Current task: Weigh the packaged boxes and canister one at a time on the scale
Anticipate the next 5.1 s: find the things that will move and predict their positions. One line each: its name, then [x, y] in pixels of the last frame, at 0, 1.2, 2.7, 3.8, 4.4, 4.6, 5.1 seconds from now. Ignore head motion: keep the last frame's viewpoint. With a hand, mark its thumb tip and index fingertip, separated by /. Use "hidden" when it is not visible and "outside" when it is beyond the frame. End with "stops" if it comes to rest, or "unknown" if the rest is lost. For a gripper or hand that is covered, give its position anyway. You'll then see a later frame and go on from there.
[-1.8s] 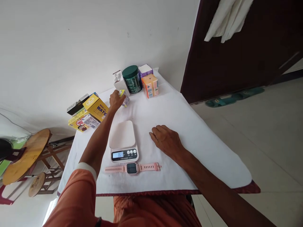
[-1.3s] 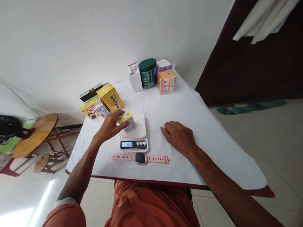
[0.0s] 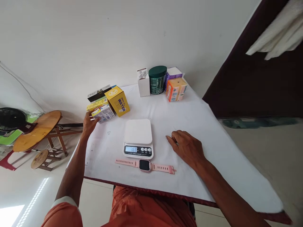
orange wrapped pack: [176, 90] [171, 101] [100, 129] stops
white Super Meal box: [143, 83] [143, 83] [143, 83] [141, 83] [141, 92] [147, 101] [143, 124]
left hand: [100, 119]/[94, 112] [111, 130]/[107, 124] [82, 126]/[78, 123] [91, 125]/[84, 121] [91, 126]/[85, 121] [92, 126]/[86, 122] [87, 126]/[83, 123]
right hand: [169, 135]/[175, 144] [168, 103]/[180, 96] [99, 133]/[97, 122] [133, 87]/[146, 79] [141, 94]/[149, 84] [149, 104]/[160, 91] [149, 132]/[154, 112]

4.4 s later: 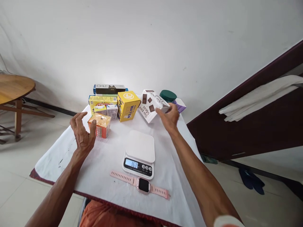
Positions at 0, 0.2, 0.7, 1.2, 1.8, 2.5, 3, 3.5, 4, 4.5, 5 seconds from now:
orange wrapped pack: [100, 125] [100, 125] [100, 125] [100, 124] [91, 131] [96, 128] [93, 130] stops
white Super Meal box: [152, 105] [162, 119] [154, 143] [152, 140] [121, 116] [107, 118] [109, 115] stops
green canister: [168, 97] [168, 97] [168, 97] [168, 97] [168, 97] [168, 97] [168, 97] [164, 99] [170, 119] [170, 159] [178, 156]
left hand: [95, 122]/[88, 113] [96, 123]/[89, 114] [89, 121]/[83, 114] [109, 131]/[93, 114] [97, 136]/[83, 121] [103, 134]/[88, 120] [123, 144]/[126, 138] [123, 143]/[125, 141] [120, 143]/[121, 143] [124, 146]/[123, 141] [165, 154]/[146, 121]
right hand: [156, 108]/[165, 102] [171, 125]/[182, 116] [170, 155]/[175, 135] [155, 143]/[162, 124] [125, 122]/[131, 106] [120, 121]/[120, 108] [158, 104]/[171, 97] [157, 98]/[169, 92] [164, 115]/[169, 97] [148, 148]/[148, 117] [182, 130]/[163, 129]

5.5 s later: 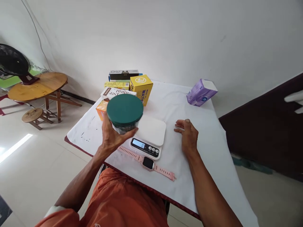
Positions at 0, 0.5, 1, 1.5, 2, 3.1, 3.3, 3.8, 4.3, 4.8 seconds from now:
green canister: [125, 115] [119, 120] [119, 119] [123, 113] stops
purple tissue pack: [202, 93] [202, 93] [202, 93] [201, 91] [195, 97] [157, 127] [159, 129] [105, 131] [101, 124] [99, 123]
left hand: [136, 129]/[115, 110] [129, 130]/[111, 115] [125, 134]/[112, 123] [129, 127]/[114, 119] [128, 128]/[115, 121] [114, 123]/[110, 124] [111, 124]/[106, 123] [103, 141]/[100, 128] [102, 133]/[95, 120] [117, 146]/[117, 142]
right hand: [188, 119]/[177, 123] [186, 120]/[176, 124] [193, 107]/[204, 106] [193, 90]/[217, 88] [197, 105]/[211, 97] [153, 133]/[171, 118] [155, 136]/[171, 119] [112, 153]/[126, 120] [140, 95]/[155, 86] [134, 87]/[148, 80]

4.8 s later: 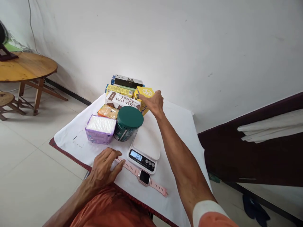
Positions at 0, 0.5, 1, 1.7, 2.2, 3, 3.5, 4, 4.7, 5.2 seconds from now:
white Super Meal box: [123, 102] [123, 102] [123, 102] [123, 102] [123, 102] [123, 102] [123, 102] [121, 101] [124, 101] [158, 110]
yellow WATER box: [144, 98] [170, 120] [166, 136] [177, 126] [180, 112] [184, 104] stops
left hand: [119, 159]/[120, 155] [119, 155]/[119, 152] [119, 155]/[119, 153] [121, 155]/[120, 153] [122, 152]/[121, 152] [122, 152]/[123, 153] [120, 154]/[121, 155] stops
right hand: [139, 97]/[153, 92] [175, 121]/[190, 107] [173, 146]/[187, 118] [167, 137]/[182, 129] [172, 118]/[184, 114] [175, 110]/[186, 108] [132, 106]/[132, 98] [135, 107]/[130, 101] [133, 112]/[133, 99] [167, 121]/[174, 107]

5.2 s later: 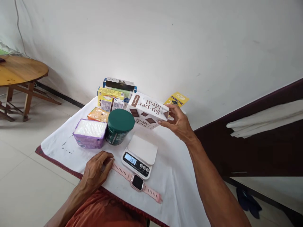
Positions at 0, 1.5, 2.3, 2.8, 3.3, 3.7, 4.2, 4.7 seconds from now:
white Super Meal box: [148, 111] [162, 132] [160, 99] stops
green canister: [119, 127] [119, 127] [119, 127] [119, 127] [125, 124] [159, 136] [158, 140] [190, 129]
left hand: [112, 159]/[113, 160] [133, 161]/[129, 142] [132, 160]/[129, 143] [134, 162]/[130, 144] [133, 161]/[130, 145] stops
right hand: [157, 121]/[163, 107] [168, 145]/[175, 133] [153, 104]/[166, 104] [129, 124]/[138, 104] [120, 129]/[137, 111] [152, 141]/[171, 122] [147, 150]/[165, 131] [174, 132]/[189, 127]

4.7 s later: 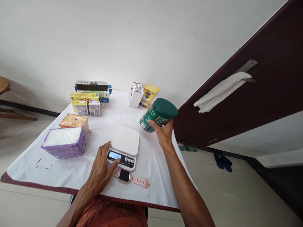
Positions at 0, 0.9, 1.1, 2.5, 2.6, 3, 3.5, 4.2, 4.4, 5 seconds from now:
green canister: [158, 115] [154, 103] stops
purple tissue pack: [64, 143] [64, 143] [64, 143] [68, 144] [81, 132] [128, 135] [128, 134] [145, 106] [144, 105] [143, 103]
right hand: [147, 121]/[160, 114] [149, 108]/[165, 107] [136, 105]/[146, 97] [64, 154]/[72, 129] [79, 142]/[87, 118] [126, 138]/[131, 122] [129, 143]/[136, 133] [143, 108]/[152, 107] [144, 109]/[152, 107] [142, 108]/[141, 109]

